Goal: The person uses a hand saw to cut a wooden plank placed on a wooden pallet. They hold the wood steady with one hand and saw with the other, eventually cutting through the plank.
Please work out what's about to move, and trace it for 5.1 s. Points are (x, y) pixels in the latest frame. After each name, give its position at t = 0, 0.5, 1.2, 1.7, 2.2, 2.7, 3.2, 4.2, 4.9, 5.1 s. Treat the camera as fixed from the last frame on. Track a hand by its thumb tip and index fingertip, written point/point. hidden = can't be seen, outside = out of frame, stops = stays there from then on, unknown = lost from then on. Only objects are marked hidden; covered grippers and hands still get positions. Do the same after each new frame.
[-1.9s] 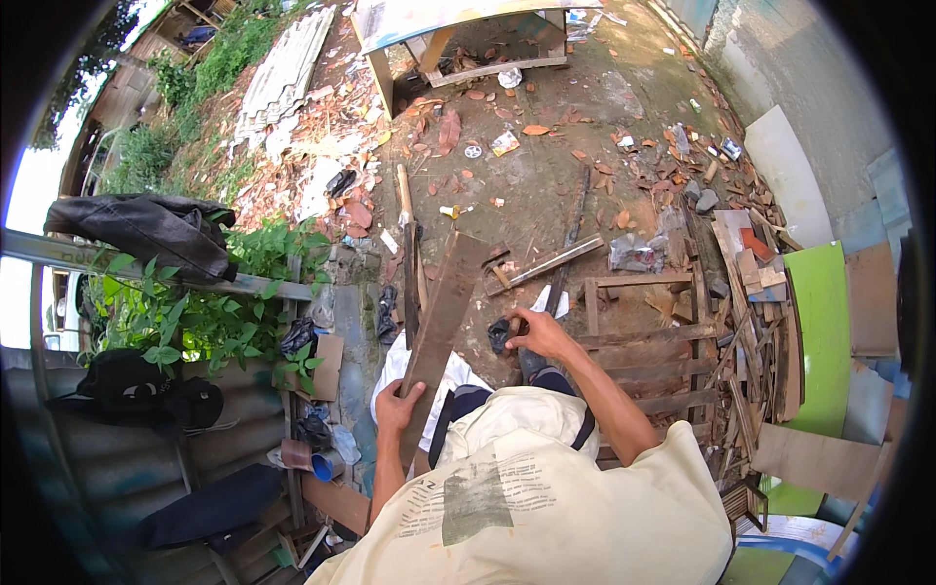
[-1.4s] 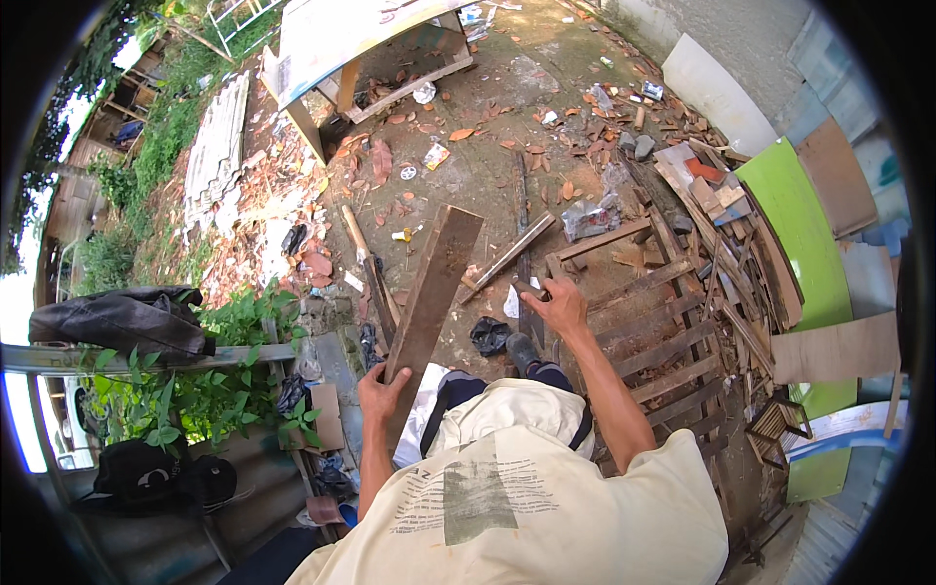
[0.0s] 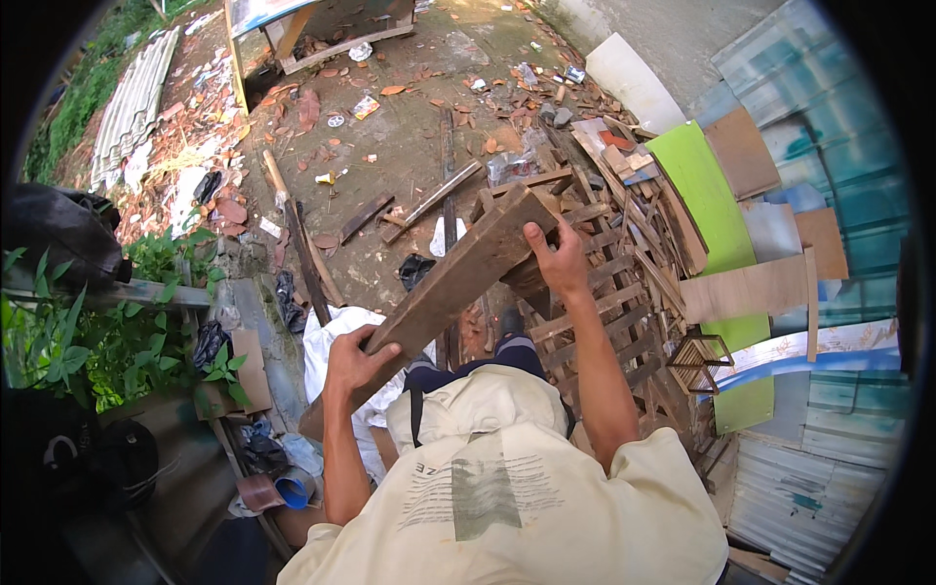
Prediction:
wide brown wooden plank: (439, 300) (460, 281) (430, 308) (423, 310) (421, 313) (412, 317) (420, 329) (439, 325) stops
hand saw with wooden handle: (529, 281) (548, 258) (503, 300) (498, 289) (496, 279) (496, 298) (510, 315) stops
left hand: (398, 351)/(381, 333) (430, 340)/(404, 336) (413, 333)/(395, 332) (414, 329)/(397, 324) (416, 327)/(397, 317) (416, 323)/(412, 303) (415, 331)/(415, 312) (446, 315)/(419, 306) (459, 304)/(430, 300) (460, 294)/(434, 287)
right hand: (530, 223)/(534, 220) (559, 243)/(559, 237) (520, 311)/(519, 293) (502, 296)/(502, 272) (502, 279)/(512, 275) (510, 297)/(518, 294) (527, 310)/(536, 300) (526, 316)/(532, 308) stops

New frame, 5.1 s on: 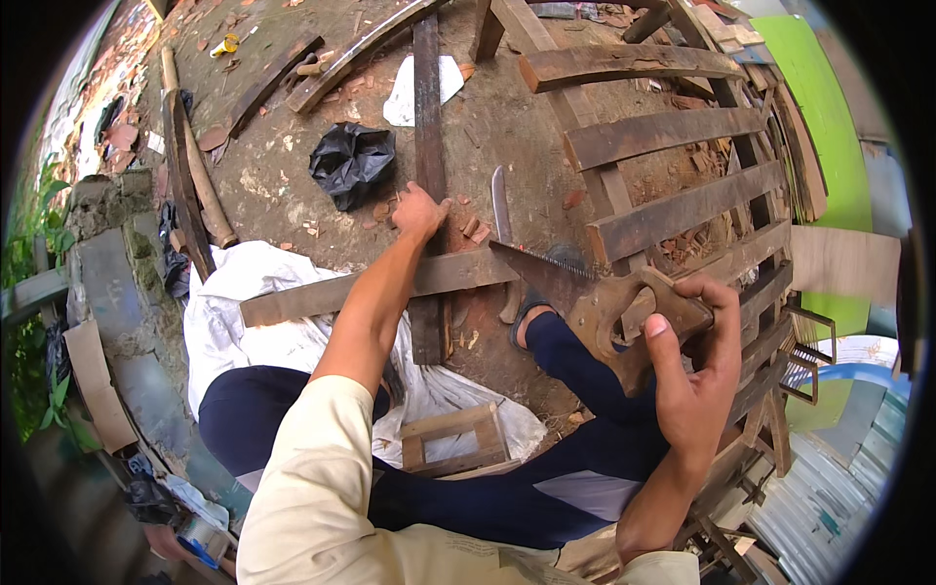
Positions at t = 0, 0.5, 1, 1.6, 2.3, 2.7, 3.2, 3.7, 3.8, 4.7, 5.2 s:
wide brown wooden plank: (395, 282) (395, 282) (395, 282) (395, 282) (363, 275) (345, 290) (357, 287) stops
hand saw with wooden handle: (592, 303) (588, 291) (613, 294) (601, 289) (605, 292) (610, 281) (565, 284) (552, 257) (566, 243) (566, 322) (556, 288)
long dark wooden beam: (429, 146) (422, 145) (413, 133) (386, 132) stops
left hand: (454, 203)/(404, 190) (445, 203)/(403, 197) (434, 196)/(395, 192) (415, 185)/(385, 196) (392, 286)/(370, 238) (368, 297)/(359, 252) (376, 300)/(361, 254) (487, 310)/(450, 259) (502, 344)/(495, 295) (420, 310)/(400, 274) (406, 342)/(384, 310)
right hand: (657, 317)/(679, 286) (654, 308)/(676, 275) (688, 316)/(709, 289) (685, 308)/(707, 278) (679, 284)/(697, 253) (686, 272)/(704, 248) (637, 292)/(656, 255) (598, 298)/(634, 261) (604, 289)/(642, 251) (575, 279)/(624, 274) (643, 252)/(663, 243)

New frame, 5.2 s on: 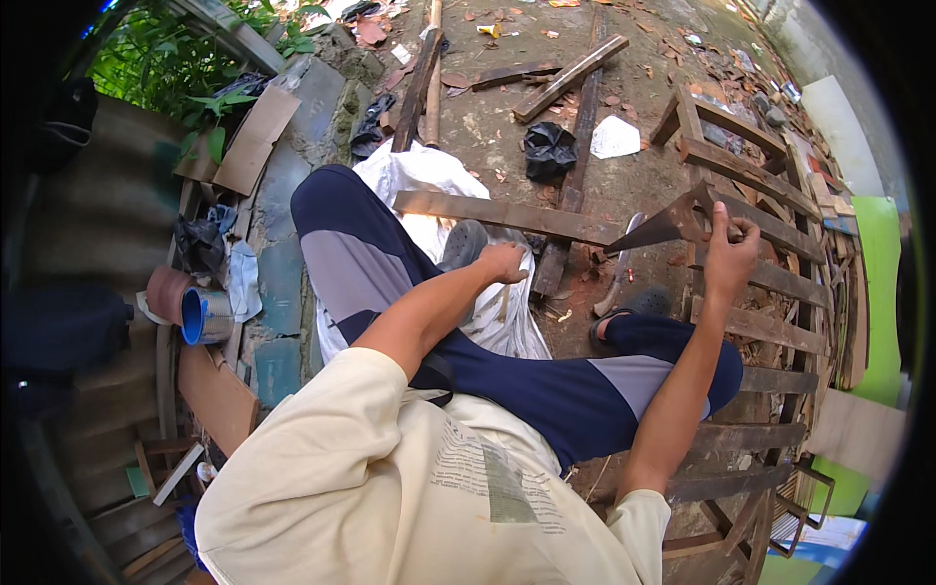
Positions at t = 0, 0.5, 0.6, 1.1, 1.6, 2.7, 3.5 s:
wide brown wooden plank: (509, 215) (531, 219) (529, 219) (523, 222) stops
hand saw with wooden handle: (673, 222) (682, 249) (679, 248) (649, 233) (601, 248) (579, 267) (582, 248)
left hand: (527, 278)/(521, 252) (548, 249)/(542, 224) (552, 243)/(544, 219) (560, 240)/(540, 221) (560, 246)/(537, 219) (579, 229)/(550, 208) (580, 227)/(549, 208)
right hand: (720, 204)/(731, 222) (730, 251)/(736, 245) (732, 261)/(736, 252) (655, 281)/(676, 251) (592, 293)/(619, 265) (561, 305)/(584, 282) (566, 286)/(588, 261)

